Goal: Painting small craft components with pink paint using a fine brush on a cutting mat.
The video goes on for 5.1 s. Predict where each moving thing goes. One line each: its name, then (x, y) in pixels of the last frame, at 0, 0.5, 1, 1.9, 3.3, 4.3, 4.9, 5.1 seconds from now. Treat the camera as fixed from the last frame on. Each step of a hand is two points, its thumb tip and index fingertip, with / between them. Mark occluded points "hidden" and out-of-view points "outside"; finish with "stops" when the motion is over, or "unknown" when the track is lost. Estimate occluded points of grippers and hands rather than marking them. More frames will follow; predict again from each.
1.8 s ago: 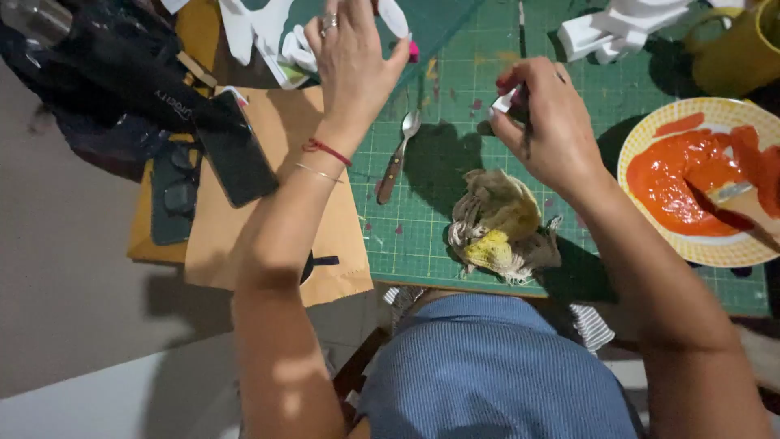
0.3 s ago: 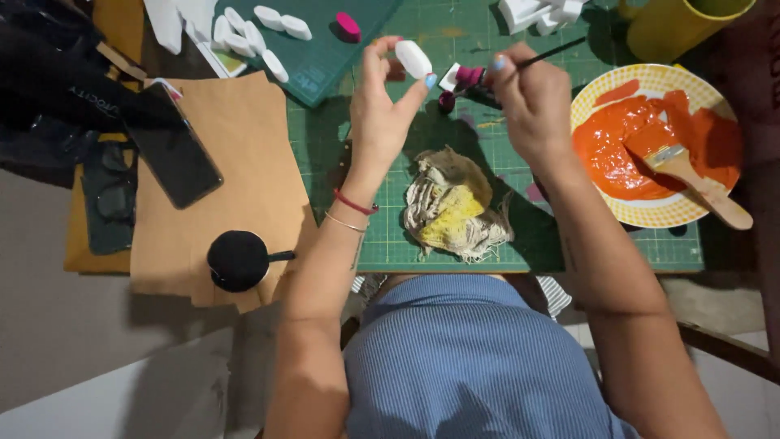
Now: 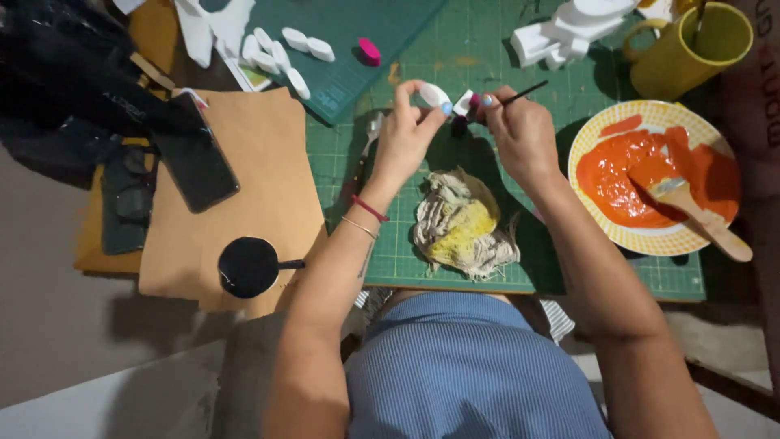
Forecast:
small white oval craft piece: (434, 96) (435, 96) (435, 96) (432, 92) (436, 82) (458, 95) stops
fine black-handled paintbrush: (501, 104) (493, 100) (502, 92) (509, 91) (576, 66) (555, 68) (556, 73) (585, 71)
left hand: (443, 110)/(425, 92) (446, 107)/(426, 92) (448, 107)/(426, 94) (441, 104)/(427, 93) (443, 105)/(429, 67) (469, 123)/(453, 72) (465, 124)/(451, 73) (460, 117)/(455, 68)
right hand: (490, 97)/(482, 119) (480, 103)/(476, 101) (490, 97)/(479, 103) (491, 94)/(480, 101) (562, 59)/(544, 68) (572, 61)/(546, 63) (570, 63)/(543, 67) (594, 67)/(570, 69)

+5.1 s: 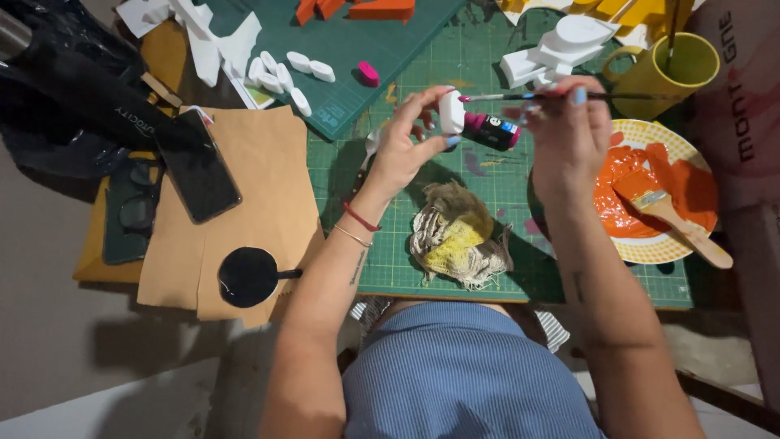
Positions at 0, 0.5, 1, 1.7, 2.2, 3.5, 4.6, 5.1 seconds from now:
fine black-handled paintbrush: (567, 96) (566, 131) (571, 128) (575, 122) (568, 135) (562, 144) (561, 152) (556, 151)
right hand: (573, 93)/(553, 95) (554, 123)/(529, 124) (570, 121)/(536, 120) (569, 113)/(541, 110) (552, 125)/(526, 126) (543, 136)/(515, 137) (541, 148)/(511, 146) (537, 146)/(510, 142)

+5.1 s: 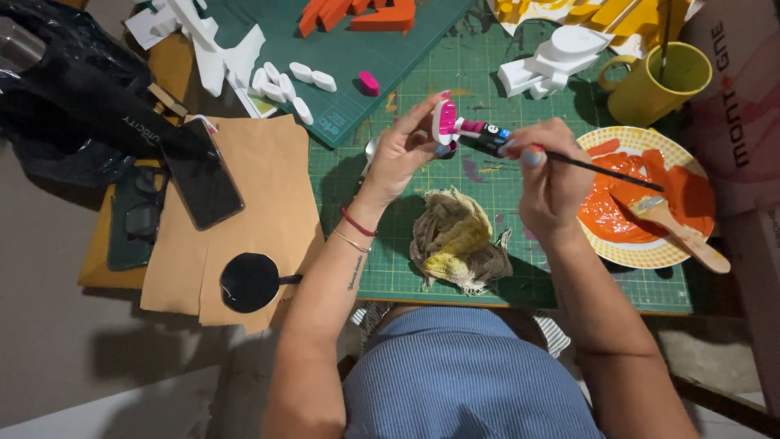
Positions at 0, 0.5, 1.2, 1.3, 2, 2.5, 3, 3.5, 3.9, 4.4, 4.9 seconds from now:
small white oval craft piece: (445, 122) (445, 122) (441, 118) (441, 118) (429, 105) (429, 105) (435, 111) (436, 114) (438, 118) stops
fine black-handled paintbrush: (553, 156) (557, 163) (559, 159) (546, 160) (567, 143) (564, 137) (553, 148) (544, 158) (552, 152) (561, 148) (572, 143)
left hand: (456, 153)/(440, 94) (455, 153)/(440, 95) (451, 149)/(434, 92) (452, 149)/(435, 93) (436, 136)/(418, 86) (446, 134)/(424, 81) (440, 139)/(431, 89) (441, 138)/(434, 93) (442, 142)/(438, 95) (444, 145)/(443, 99) (453, 150)/(441, 93)
right hand: (535, 151)/(508, 147) (533, 161)/(504, 157) (535, 154)/(506, 153) (521, 155)/(497, 154) (557, 134)/(529, 133) (553, 130)/(526, 121) (536, 147)/(524, 144) (519, 154)/(504, 153) (529, 149)/(516, 145) (543, 144)/(527, 141) (556, 142)/(538, 139)

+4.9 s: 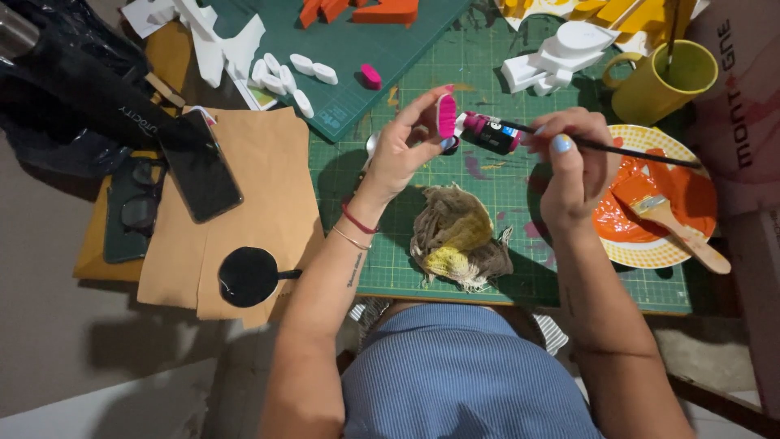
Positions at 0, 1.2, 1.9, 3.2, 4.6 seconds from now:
fine black-handled paintbrush: (578, 140) (546, 177) (548, 162) (525, 173) (527, 161)
left hand: (456, 145)/(444, 87) (454, 137)/(440, 81) (450, 132)/(434, 85) (440, 129)/(435, 83) (448, 127)/(439, 81)
right hand: (562, 139)/(543, 136) (519, 171)/(497, 158) (529, 155)/(510, 138) (505, 162)/(489, 157) (509, 153)/(494, 140)

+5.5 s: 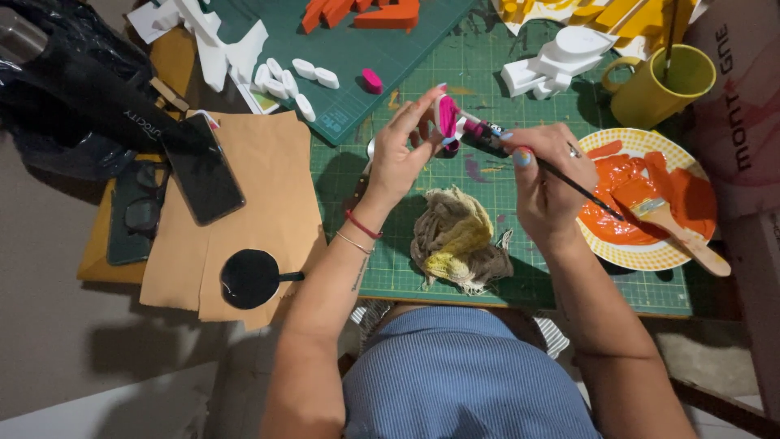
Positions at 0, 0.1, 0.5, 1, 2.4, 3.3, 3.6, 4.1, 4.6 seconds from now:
small white oval craft piece: (446, 117) (444, 116) (433, 108) (443, 121) (424, 109) (430, 117) stops
fine black-handled paintbrush: (536, 162) (543, 166) (562, 151) (561, 151) (482, 130) (482, 131) (480, 129) (480, 130) (494, 123)
left hand: (447, 134)/(437, 88) (447, 131)/(437, 86) (446, 132)/(436, 87) (456, 155)/(447, 100) (431, 127)/(431, 106) (441, 137)/(427, 115) (443, 137)/(426, 116) (442, 139)/(428, 116) (443, 140)/(432, 117)
right hand: (527, 151)/(503, 139) (526, 155)/(502, 146) (551, 142)/(524, 140) (541, 140)/(518, 139) (471, 129)/(468, 128) (474, 130)/(462, 130) (472, 131)/(464, 132) (471, 133)/(462, 134) (481, 126)/(476, 129)

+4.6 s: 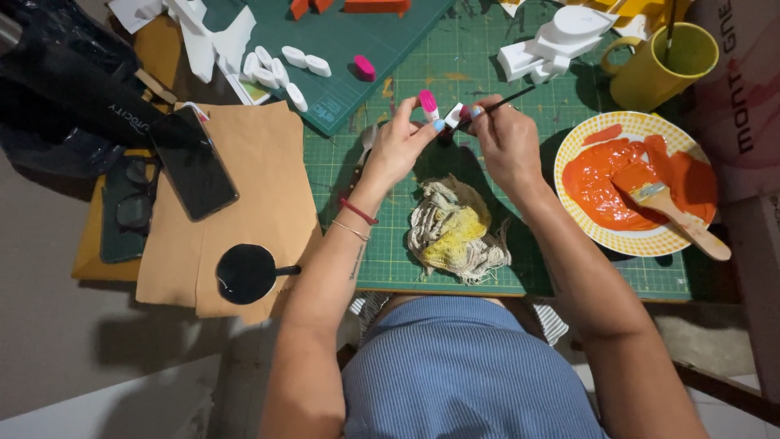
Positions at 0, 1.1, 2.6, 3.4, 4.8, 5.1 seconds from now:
small white oval craft piece: (429, 105) (430, 111) (434, 119) (431, 116) (432, 121) (437, 125)
fine black-handled paintbrush: (490, 109) (570, 119) (556, 139) (559, 139) (566, 143) (565, 142)
left hand: (439, 127)/(426, 104) (450, 146)/(439, 95) (451, 154)/(443, 97) (449, 150)/(442, 98) (452, 157)/(445, 105) (454, 159)/(448, 105)
right hand: (477, 112)/(472, 115) (579, 112)/(548, 116) (535, 135)/(510, 137) (541, 134)/(515, 137) (548, 133)/(518, 137) (550, 132)/(519, 132)

